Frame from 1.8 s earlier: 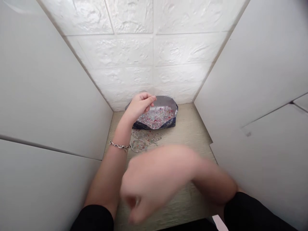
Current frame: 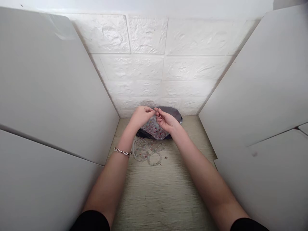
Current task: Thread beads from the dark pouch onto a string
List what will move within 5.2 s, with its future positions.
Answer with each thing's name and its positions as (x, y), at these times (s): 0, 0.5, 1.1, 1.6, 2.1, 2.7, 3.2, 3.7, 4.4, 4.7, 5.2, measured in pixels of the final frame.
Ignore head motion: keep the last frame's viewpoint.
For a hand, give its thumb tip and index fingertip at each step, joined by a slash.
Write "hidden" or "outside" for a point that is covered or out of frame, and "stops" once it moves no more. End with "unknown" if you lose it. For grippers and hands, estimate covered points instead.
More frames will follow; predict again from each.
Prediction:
small bead: (156, 112) (154, 112) (153, 113) (152, 113) (154, 112) (153, 113) (155, 113) (156, 108) (162, 114) (160, 111) (160, 112)
left hand: (155, 113)/(156, 115) (152, 115)/(153, 117) (150, 115)/(151, 118) (151, 113)/(151, 117) (152, 114)/(152, 118) (153, 112)/(153, 119) (156, 113)/(154, 119) (152, 107)/(155, 114) (159, 112)/(158, 116) (160, 113)/(155, 118) (158, 115)/(156, 120)
right hand: (158, 110)/(156, 109) (156, 115)/(154, 111) (155, 116)/(153, 111) (153, 116)/(151, 112) (154, 111)/(153, 110) (153, 113)/(153, 113) (154, 112)/(154, 114) (157, 109)/(156, 110) (164, 119)/(166, 110) (163, 113)/(162, 109) (161, 112)/(161, 112)

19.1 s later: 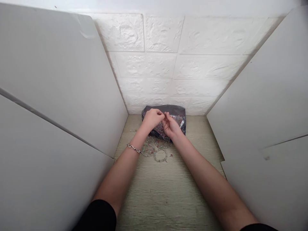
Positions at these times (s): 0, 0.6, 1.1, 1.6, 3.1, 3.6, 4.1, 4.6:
thin clear beading string: (165, 115) (165, 114) (164, 115) (165, 115) (175, 107) (181, 99) (174, 91) (175, 92)
left hand: (163, 116)/(164, 117) (163, 115)/(165, 116) (163, 115)/(164, 117) (163, 116)/(164, 118) (175, 113)/(176, 113) (154, 95)/(161, 105) (129, 81)/(149, 71) (142, 82)/(153, 82)
right hand: (167, 114)/(167, 114) (167, 113)/(168, 114) (167, 114)/(167, 114) (167, 114)/(167, 114) (182, 94)/(179, 98) (212, 92)/(211, 92) (210, 96)/(209, 97) (208, 98)/(207, 99)

